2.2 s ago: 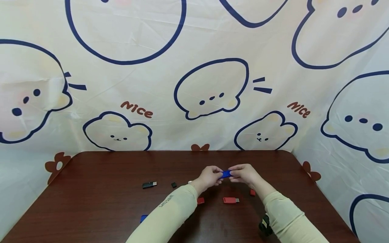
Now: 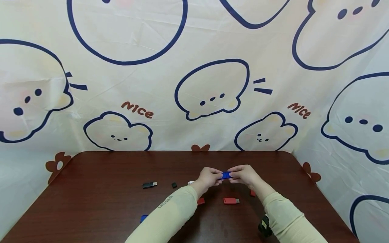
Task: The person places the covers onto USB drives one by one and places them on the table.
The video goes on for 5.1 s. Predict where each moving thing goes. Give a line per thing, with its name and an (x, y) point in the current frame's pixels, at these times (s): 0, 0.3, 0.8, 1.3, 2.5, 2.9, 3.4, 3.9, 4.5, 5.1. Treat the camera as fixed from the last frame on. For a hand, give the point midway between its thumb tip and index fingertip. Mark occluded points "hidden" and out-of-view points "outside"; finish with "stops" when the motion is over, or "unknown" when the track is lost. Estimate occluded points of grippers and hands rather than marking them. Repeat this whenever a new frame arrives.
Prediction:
right hand: (225, 172) (225, 173) (225, 173) (225, 173) (225, 171) (226, 173) (225, 173) (223, 181) stops

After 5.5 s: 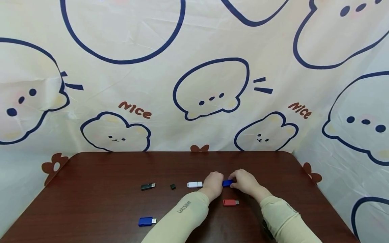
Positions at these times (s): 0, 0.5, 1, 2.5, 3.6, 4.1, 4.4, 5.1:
red USB drive: (230, 202) (230, 202) (230, 202) (232, 202) (230, 194) (229, 192) stops
red USB cap: hidden hidden hidden (250, 194) (245, 191) (243, 191) (242, 190) (240, 189)
left hand: (218, 184) (218, 183) (219, 181) (226, 204) (225, 196) (225, 193) stops
right hand: (225, 184) (226, 184) (228, 181) (248, 195) (240, 192) (238, 190) (237, 189) (234, 188)

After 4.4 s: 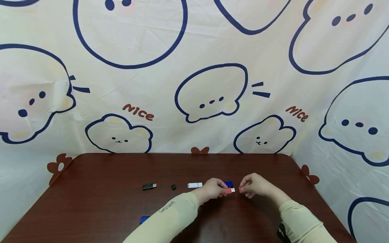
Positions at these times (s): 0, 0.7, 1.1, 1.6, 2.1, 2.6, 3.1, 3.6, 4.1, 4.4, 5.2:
red USB cap: (241, 190) (239, 189) (237, 189) (237, 189) (236, 190) (234, 190) (234, 191) (234, 192) (233, 191) (233, 190) (234, 194)
right hand: (236, 190) (233, 188) (231, 188) (231, 189) (230, 189) (229, 189) (229, 190) (229, 191) (228, 190) (228, 190) (228, 193)

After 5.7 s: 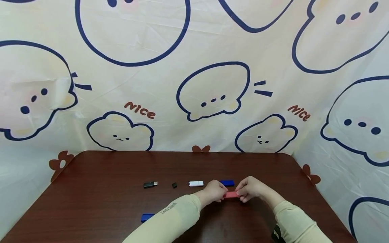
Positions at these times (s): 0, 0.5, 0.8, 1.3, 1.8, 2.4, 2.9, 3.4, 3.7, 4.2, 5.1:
left hand: (224, 193) (224, 196) (225, 197) (225, 198) (226, 195) (210, 181) (179, 177) (159, 181) (153, 181) (150, 184) (148, 185)
right hand: (231, 193) (232, 195) (232, 195) (233, 195) (234, 194) (230, 187) (208, 182) (182, 184) (174, 186) stops

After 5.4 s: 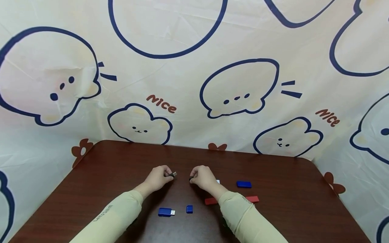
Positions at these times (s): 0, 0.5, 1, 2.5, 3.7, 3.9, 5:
black USB drive: (171, 175) (176, 174) (178, 175) (181, 176) stops
left hand: (168, 178) (172, 174) (174, 174) (177, 175) stops

